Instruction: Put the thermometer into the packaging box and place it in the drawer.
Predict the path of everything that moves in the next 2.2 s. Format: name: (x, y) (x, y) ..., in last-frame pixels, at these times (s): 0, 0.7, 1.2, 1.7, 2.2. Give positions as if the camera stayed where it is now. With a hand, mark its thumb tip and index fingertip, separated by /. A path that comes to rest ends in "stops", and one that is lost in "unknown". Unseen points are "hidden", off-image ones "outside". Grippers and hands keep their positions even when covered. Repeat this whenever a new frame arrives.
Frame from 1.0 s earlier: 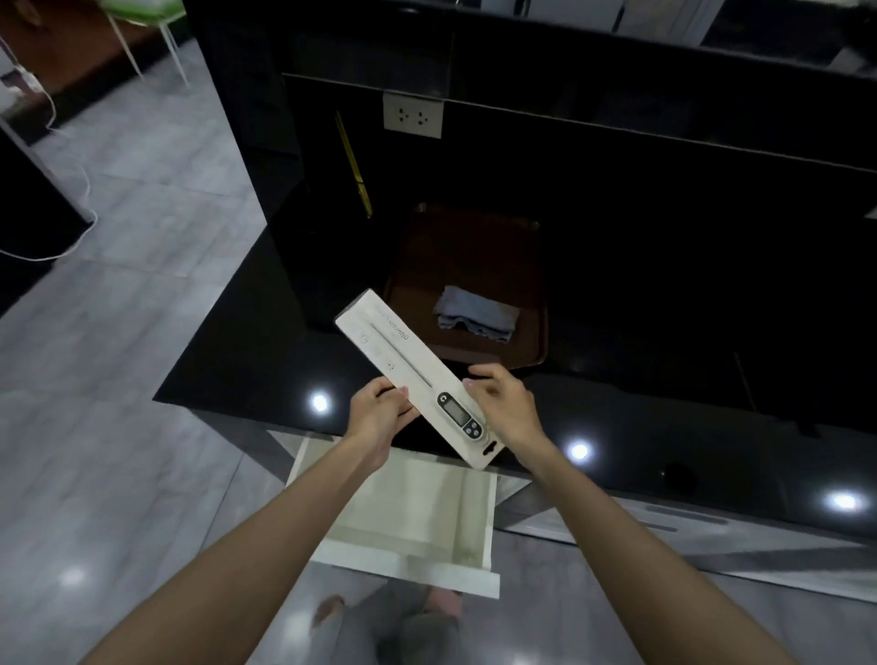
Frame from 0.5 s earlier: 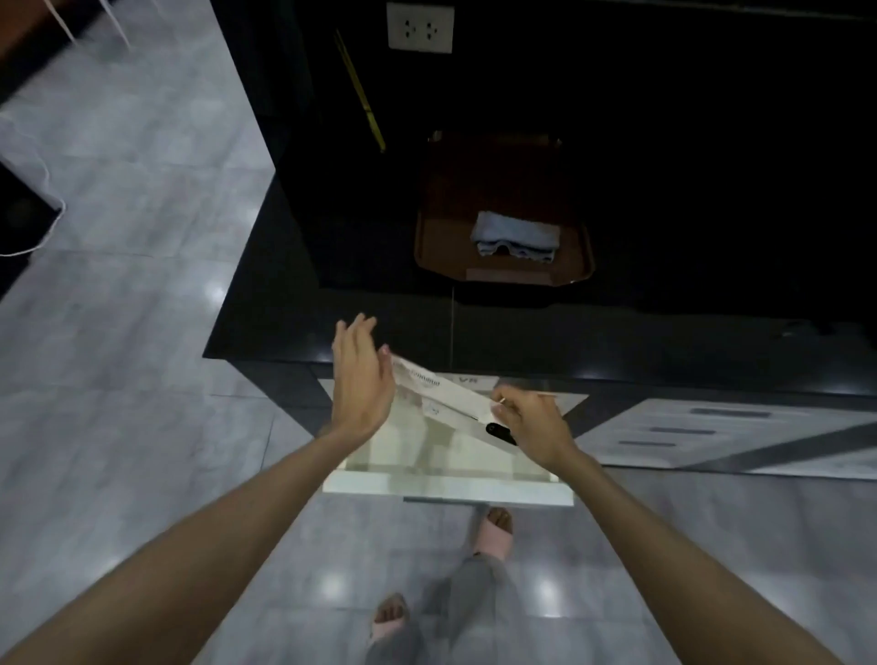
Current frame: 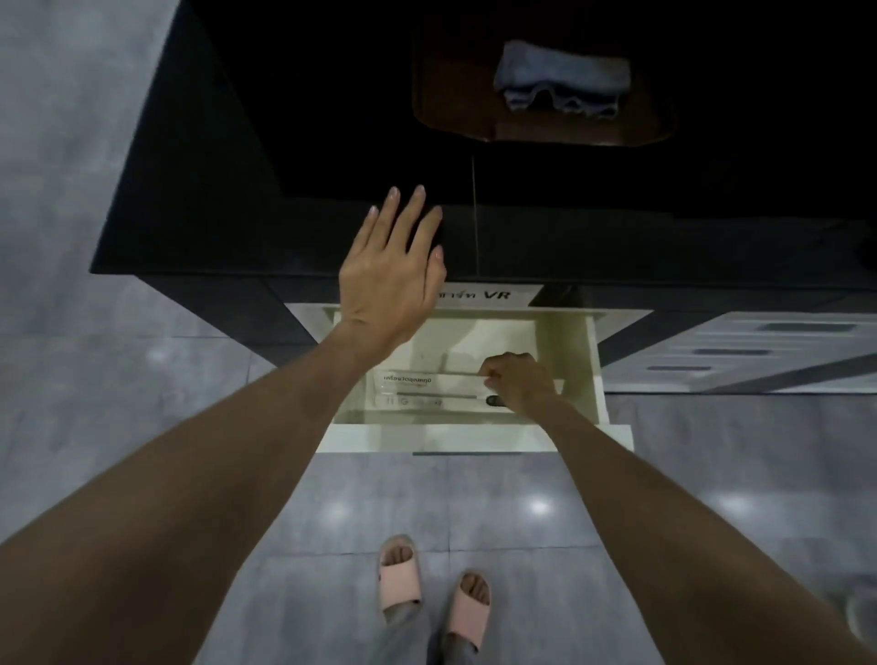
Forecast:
white thermometer packaging box: (459, 391) (482, 449) (482, 449) hidden hidden
white drawer: (466, 437) (471, 434) (469, 379) (466, 335) (465, 324)
right hand: (491, 376)/(480, 377) (462, 472)/(452, 425) (500, 411)/(460, 370) (475, 408)/(488, 351) (478, 370)/(491, 320)

